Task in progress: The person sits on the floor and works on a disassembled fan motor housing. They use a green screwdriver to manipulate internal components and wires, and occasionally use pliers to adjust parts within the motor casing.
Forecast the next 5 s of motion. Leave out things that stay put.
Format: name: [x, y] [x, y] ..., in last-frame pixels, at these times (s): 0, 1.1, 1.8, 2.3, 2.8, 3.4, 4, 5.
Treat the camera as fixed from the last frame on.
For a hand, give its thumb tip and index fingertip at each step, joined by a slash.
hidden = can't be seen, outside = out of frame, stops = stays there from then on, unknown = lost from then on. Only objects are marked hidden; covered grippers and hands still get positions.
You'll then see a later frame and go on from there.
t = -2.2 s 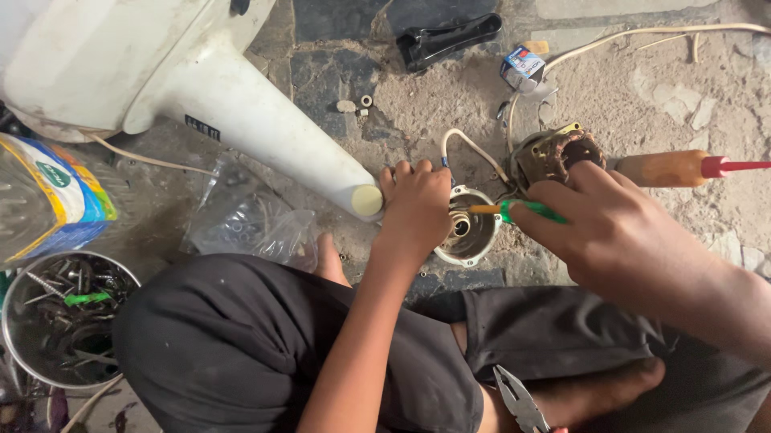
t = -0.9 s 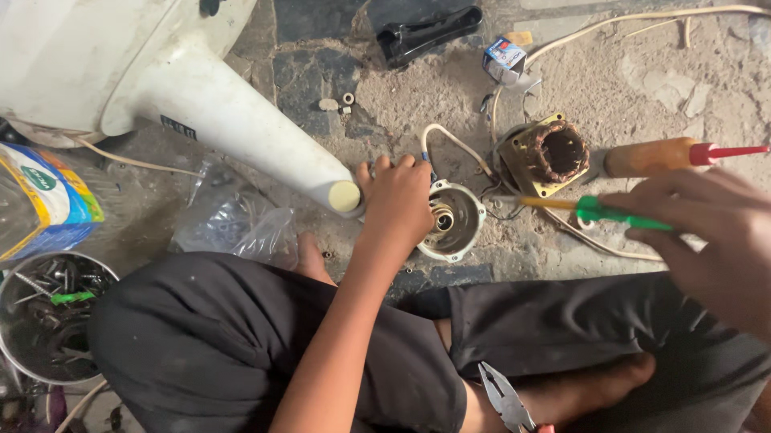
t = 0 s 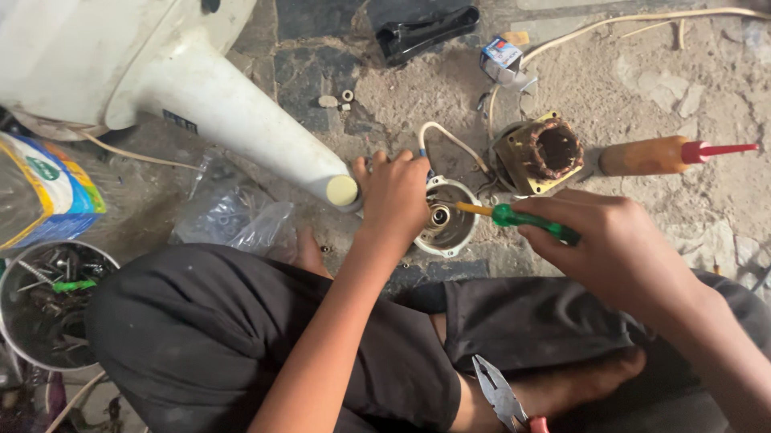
green-handled screwdriver: [508, 215] [462, 198] [458, 195] [495, 196] [545, 231] [538, 226] [552, 230] [538, 227]
red-handled pliers: [518, 419] [518, 419] [518, 419] [518, 419] [518, 419] [518, 419] [518, 419] [630, 330]
round metal motor housing: [442, 216] [443, 219] [441, 261] [449, 220] [448, 213] [455, 215] [443, 223] [443, 223]
left hand: [416, 191]/[422, 178] [427, 192]/[429, 174] [404, 179]/[413, 161] [493, 275]/[461, 222] [473, 277]/[446, 227] [448, 234]/[445, 208] [530, 248]/[544, 238] [522, 249]/[543, 234]
right hand: [526, 236]/[518, 204] [476, 211]/[459, 196] [468, 205]/[460, 189] [501, 210]/[490, 183] [563, 252]/[549, 224] [557, 250]/[531, 222] [581, 364]/[625, 322] [596, 324]/[628, 300]

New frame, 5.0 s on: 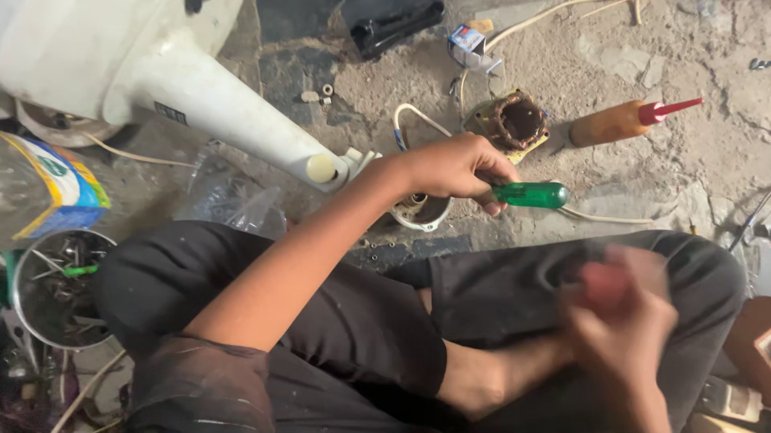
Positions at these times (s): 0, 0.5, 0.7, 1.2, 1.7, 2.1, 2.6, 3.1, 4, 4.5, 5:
green-handled screwdriver: [508, 194] [488, 162] [474, 122] [482, 287] [460, 257] [461, 254] [450, 244] [444, 244] [460, 266] [498, 287] [403, 189]
red-handled pliers: [602, 284] [704, 281] [696, 290] [668, 279] [605, 291] [606, 289] [609, 344] [578, 350] [565, 383] [590, 375] [635, 334]
round metal motor housing: [418, 200] [418, 200] [418, 200] [418, 200] [418, 200] [418, 200] [418, 200] [418, 200] [436, 229] [437, 237] [437, 237]
white table fan stand: [170, 69] [170, 69] [170, 69] [170, 69] [170, 69] [170, 69] [170, 69] [170, 69] [200, 75] [190, 95] [190, 95]
left hand: [495, 216]/[514, 200] [479, 191]/[491, 176] [474, 152]/[486, 133] [480, 286]/[493, 270] [454, 264]/[467, 246] [452, 262]/[468, 243] [441, 256]/[460, 230] [440, 250]/[450, 228] [454, 267]/[460, 256] [506, 289]/[515, 273] [428, 203]/[416, 179]
right hand: [573, 285]/[602, 259] [639, 290]/[669, 303] [635, 297]/[658, 312] [615, 288]/[641, 302] [566, 302]/[596, 296] [570, 304]/[598, 299] [567, 331]/[584, 308] [567, 332]/[586, 308] [544, 372]/[569, 359] [558, 360]/[593, 349] [586, 346]/[621, 328]

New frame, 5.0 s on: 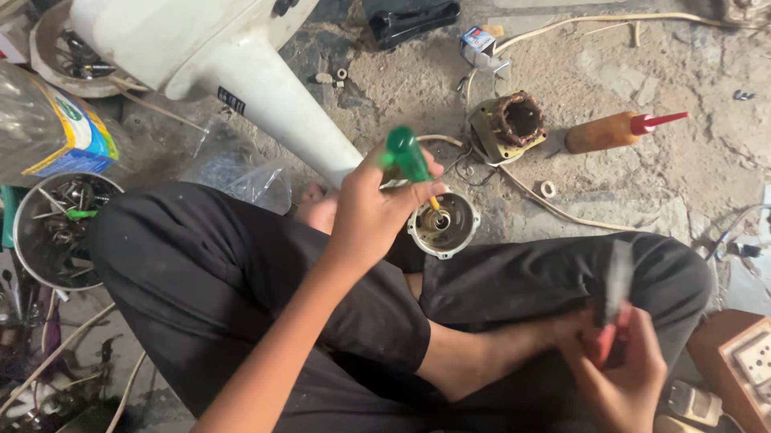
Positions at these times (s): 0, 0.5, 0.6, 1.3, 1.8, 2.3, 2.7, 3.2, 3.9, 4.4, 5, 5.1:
green-handled screwdriver: [416, 172] [422, 157] [380, 141] [368, 138] [399, 139] [425, 154] [429, 155] [433, 159] [429, 156] [427, 137] stops
red-handled pliers: [608, 322] [514, 387] [504, 385] stops
left hand: [437, 187]/[428, 164] [443, 166]/[423, 146] [403, 144]/[394, 133] [386, 137]/[383, 132] [420, 139]/[409, 126] [453, 162]/[426, 141] [459, 165]/[425, 146] [462, 168]/[430, 145] [457, 163]/[423, 144] [473, 134]/[445, 142] [426, 80]/[450, 106] [432, 83]/[447, 102]
right hand: [563, 334]/[596, 319] [520, 406]/[526, 367] [506, 290]/[524, 242] [443, 218]/[457, 190] [440, 214]/[455, 187] [437, 216]/[451, 185] [438, 213]/[455, 182] [436, 212]/[467, 162] [435, 211]/[468, 166] [434, 209]/[466, 164] [430, 213]/[462, 165] [431, 214]/[462, 167]

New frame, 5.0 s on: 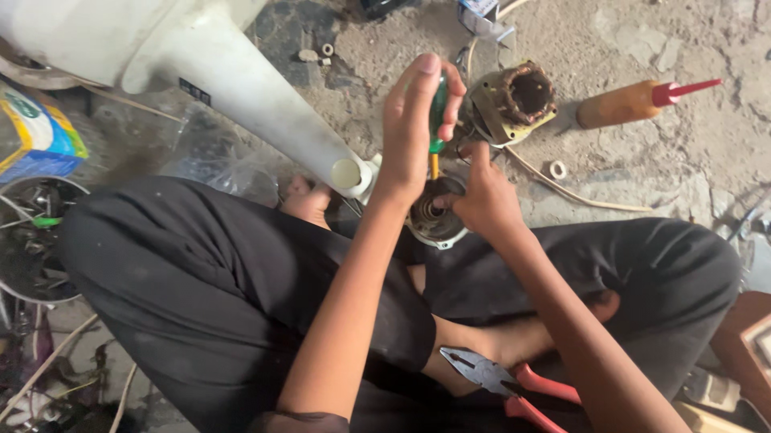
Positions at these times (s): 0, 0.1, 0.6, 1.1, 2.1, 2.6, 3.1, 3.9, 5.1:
green-handled screwdriver: [436, 132] [434, 131] [440, 134] [444, 125] [429, 120] [422, 124] [415, 121] [406, 143] [445, 177]
red-handled pliers: [516, 388] [516, 388] [516, 388] [516, 388] [516, 388] [516, 388] [516, 388] [516, 388] [611, 130]
left hand: [430, 61]/[458, 90] [437, 64]/[454, 85] [463, 84]/[475, 100] [483, 100]/[484, 107] [448, 75]/[459, 115] [433, 78]/[443, 108] [421, 80]/[432, 114] [421, 105]/[430, 139] [476, 139]/[460, 162]
right hand: [436, 203]/[468, 150] [436, 204]/[469, 153] [437, 204]/[470, 150] [437, 203]/[472, 152] [445, 199]/[471, 152] [447, 196]/[466, 156] [444, 195]/[463, 152] [496, 328]/[527, 289] [537, 166]/[563, 125]

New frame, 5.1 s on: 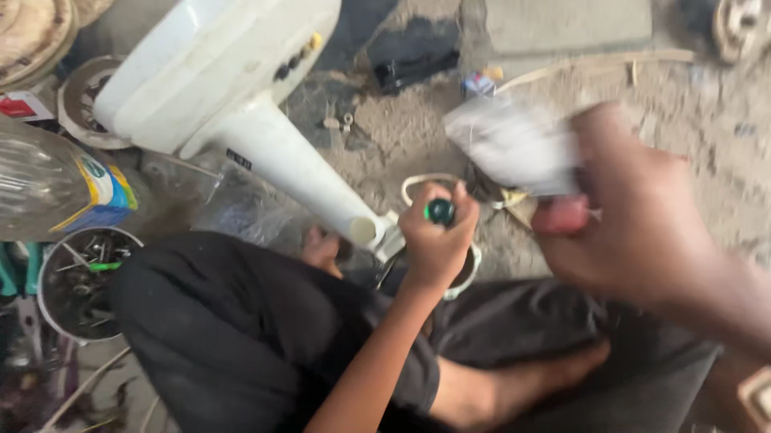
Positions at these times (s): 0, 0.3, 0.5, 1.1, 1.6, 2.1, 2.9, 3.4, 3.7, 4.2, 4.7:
green-handled screwdriver: [438, 219] [400, 179] [357, 163] [405, 171] [431, 178] [442, 183] [451, 202] [446, 199] [428, 156] [547, 294] [521, 273]
red-handled pliers: [564, 202] [619, 192] [602, 355] [575, 416] [562, 411] [563, 410] [594, 249] [593, 236] [693, 327] [639, 339] [631, 335]
left hand: [466, 187]/[451, 206] [427, 151]/[415, 180] [365, 119]/[358, 155] [435, 140]/[412, 171] [469, 156]/[439, 179] [481, 166]/[457, 184] [487, 211]/[461, 213] [482, 204]/[465, 205] [469, 169]/[457, 142] [578, 332]/[577, 291] [536, 288]/[550, 265]
right hand: [514, 219]/[535, 185] [588, 208]/[618, 178] [593, 333]/[620, 322] [551, 427]/[547, 411] outside/[540, 417] outside/[541, 417] [544, 253]/[579, 223] [570, 257]/[606, 220] [624, 337]/[667, 321] [595, 346]/[624, 341] [590, 347]/[620, 337]

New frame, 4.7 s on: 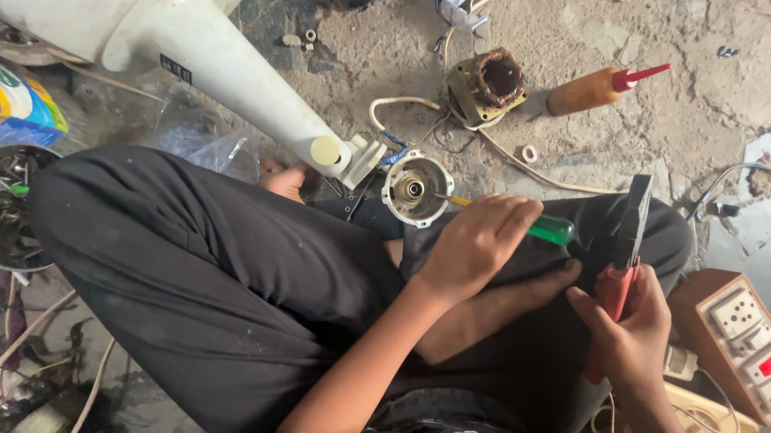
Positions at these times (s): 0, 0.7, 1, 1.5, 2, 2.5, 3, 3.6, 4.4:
green-handled screwdriver: [506, 216] [501, 208] [499, 206] [485, 218] [483, 259] [455, 244] [443, 235] [439, 231] [426, 235]
red-handled pliers: [618, 277] [618, 278] [696, 332] [548, 294] [601, 295] [602, 292] [604, 291] [598, 296] [554, 322]
left hand: [522, 232]/[537, 205] [509, 221]/[528, 190] [501, 220]/[522, 187] [476, 223]/[500, 196] [488, 277]/[508, 253] [463, 264]/[481, 242] [447, 247]/[466, 225] [436, 241]/[456, 221] [420, 240]/[436, 219]
right hand: [576, 295]/[607, 284] [575, 298]/[605, 285] [617, 322]/[667, 312] [543, 317]/[572, 300] [557, 307]/[587, 292] [558, 305]/[589, 288] [561, 306]/[589, 292] [555, 312]/[583, 300] [538, 316]/[555, 303]

